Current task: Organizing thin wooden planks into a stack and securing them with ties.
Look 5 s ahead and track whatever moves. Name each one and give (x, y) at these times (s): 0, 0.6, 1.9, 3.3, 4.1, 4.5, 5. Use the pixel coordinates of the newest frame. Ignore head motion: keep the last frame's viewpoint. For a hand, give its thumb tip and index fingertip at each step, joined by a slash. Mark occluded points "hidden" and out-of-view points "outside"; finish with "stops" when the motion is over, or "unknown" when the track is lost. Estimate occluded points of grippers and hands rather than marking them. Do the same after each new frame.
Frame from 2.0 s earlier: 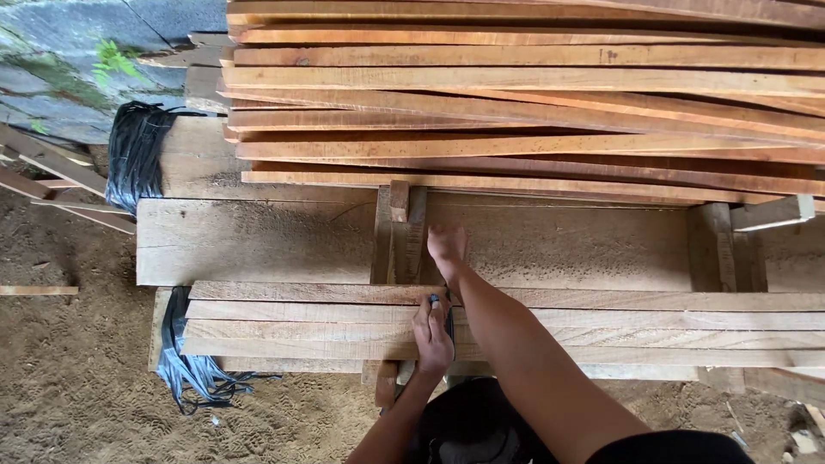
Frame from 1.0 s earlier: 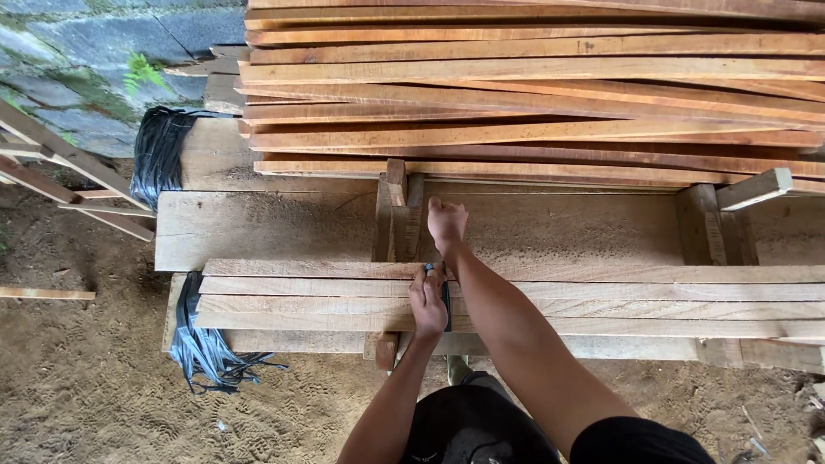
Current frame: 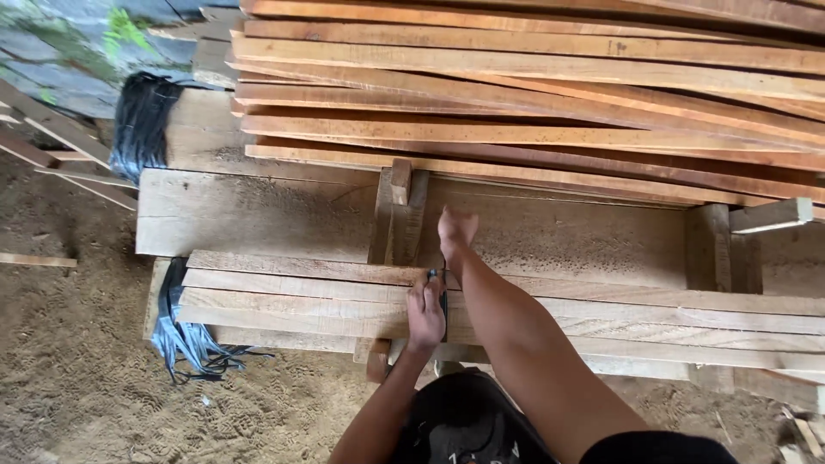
black plastic tie strap: (443, 291) (428, 276) (449, 282) (451, 287) (450, 276) (450, 279) (450, 286)
left hand: (430, 284)/(442, 300) (431, 230)/(442, 250) (449, 248)/(442, 252) (454, 261)/(445, 252) (451, 258)/(449, 258) (446, 255)/(447, 252) (445, 258)/(434, 253)
right hand: (444, 216)/(440, 229) (458, 241)/(456, 241) (458, 276)/(452, 276) (448, 238)/(445, 250) (457, 258)/(458, 251) (454, 266)/(445, 254) (452, 264)/(449, 264)

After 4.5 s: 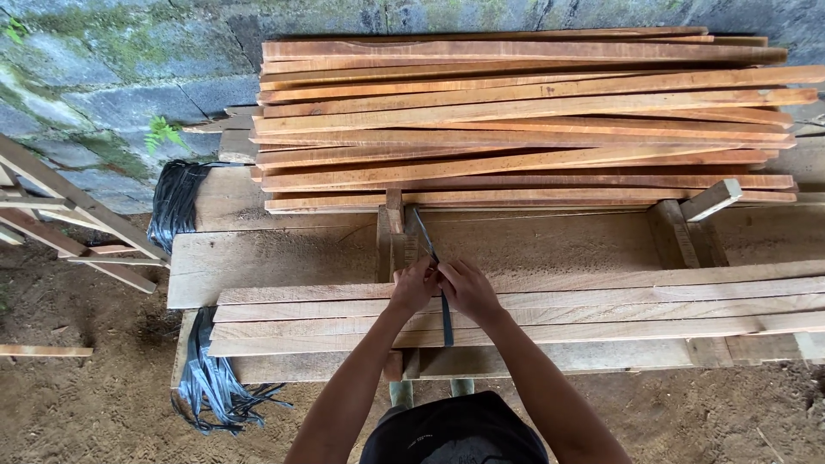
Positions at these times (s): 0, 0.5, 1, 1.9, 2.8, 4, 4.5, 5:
left hand: (436, 272)/(437, 269) (436, 274)/(425, 270) (437, 281)/(421, 276) (438, 282)/(419, 281) (442, 288)/(436, 282) (438, 294)/(432, 293) (442, 292)/(433, 287) (440, 286)/(436, 288)
right hand: (443, 277)/(434, 266) (440, 273)/(438, 273) (443, 274)/(439, 275) (439, 283)/(445, 283) (443, 282)/(450, 287) (449, 272)/(454, 276) (450, 271)/(450, 258) (448, 245)/(445, 251)

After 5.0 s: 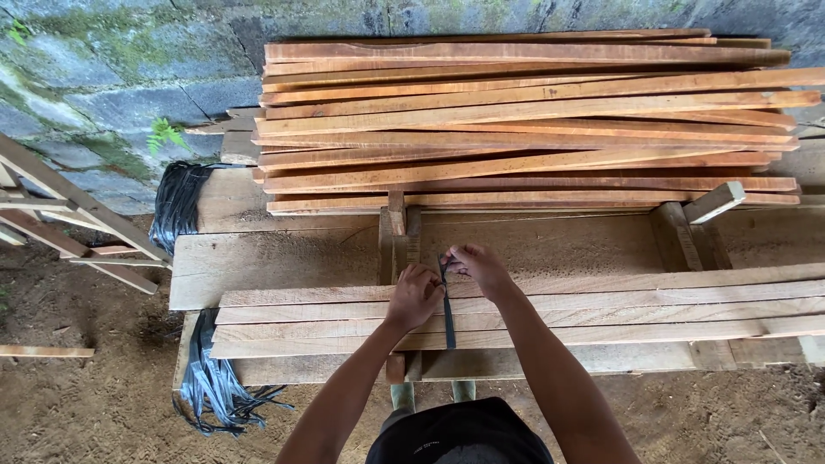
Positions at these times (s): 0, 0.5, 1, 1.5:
right hand: (450, 246)/(447, 251) (437, 252)/(435, 255) (444, 243)/(441, 249) (433, 247)/(436, 254)

